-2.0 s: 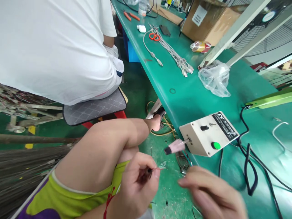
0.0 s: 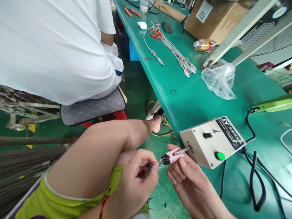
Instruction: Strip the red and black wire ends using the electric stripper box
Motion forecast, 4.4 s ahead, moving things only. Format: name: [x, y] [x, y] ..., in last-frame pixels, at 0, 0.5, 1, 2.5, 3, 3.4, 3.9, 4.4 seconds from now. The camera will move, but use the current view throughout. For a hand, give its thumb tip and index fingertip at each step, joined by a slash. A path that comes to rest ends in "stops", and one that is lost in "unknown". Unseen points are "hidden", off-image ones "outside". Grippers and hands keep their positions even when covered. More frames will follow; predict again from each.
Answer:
gray cable with colored wire ends: [149, 165] [150, 165] [146, 169] [149, 165] [148, 163] [143, 180] [165, 202] [153, 189]
left hand: [155, 162]/[154, 169] [154, 163]/[154, 169] [153, 165]/[150, 172] [155, 161]/[154, 169] [155, 162]/[152, 169] [151, 176]/[151, 184] [161, 198]/[168, 206] [151, 183]/[161, 193]

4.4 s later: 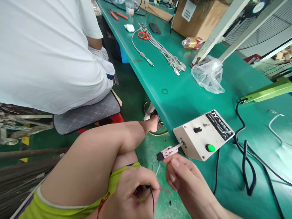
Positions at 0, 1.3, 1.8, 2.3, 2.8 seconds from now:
gray cable with colored wire ends: [149, 187] [145, 168] [145, 167] [149, 191] [157, 193]
left hand: [147, 182]/[156, 191] [148, 165]/[152, 169] [147, 164]/[150, 167] [152, 182]/[153, 192] [156, 185]/[166, 198]
right hand: [170, 158]/[165, 171] [173, 162]/[164, 184] [221, 152]/[214, 153] [165, 189]/[158, 188] [166, 175]/[163, 184]

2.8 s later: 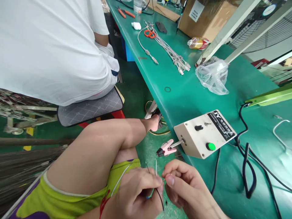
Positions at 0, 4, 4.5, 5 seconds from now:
gray cable with colored wire ends: [155, 186] [151, 214] [145, 151] hidden
left hand: [154, 178]/[164, 190] [155, 201]/[159, 203] [167, 210]/[165, 196] outside
right hand: [165, 169]/[161, 178] outside outside/[131, 205] [54, 171]/[57, 168]

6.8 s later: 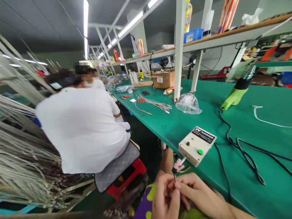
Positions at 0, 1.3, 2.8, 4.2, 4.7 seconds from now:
gray cable with colored wire ends: [176, 181] [174, 182] [176, 188] [176, 193] [172, 187]
right hand: [173, 186]/[182, 205] [178, 170]/[179, 175] [175, 191]/[174, 186] [175, 180]/[180, 190] [172, 185]/[177, 187]

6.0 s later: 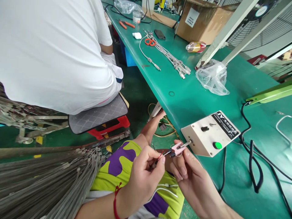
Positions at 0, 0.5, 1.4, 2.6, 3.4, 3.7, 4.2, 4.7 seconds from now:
gray cable with colored wire ends: [158, 159] [159, 158] hidden [158, 161] [159, 157] [159, 158] [155, 164] [168, 186]
right hand: [184, 146]/[173, 146] [178, 157]/[171, 175] unknown

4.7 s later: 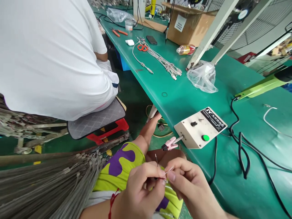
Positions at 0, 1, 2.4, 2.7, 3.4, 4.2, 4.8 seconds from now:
gray cable with colored wire ends: [162, 176] [152, 159] [152, 155] [148, 158] [157, 171] [160, 173] [159, 173]
left hand: [160, 178]/[164, 179] [155, 158]/[155, 161] [160, 152]/[154, 159] [155, 154]/[150, 161] [159, 170]/[159, 172] [164, 178]/[165, 178] [165, 175]/[164, 177]
right hand: [167, 169]/[165, 177] [177, 138]/[170, 153] unknown

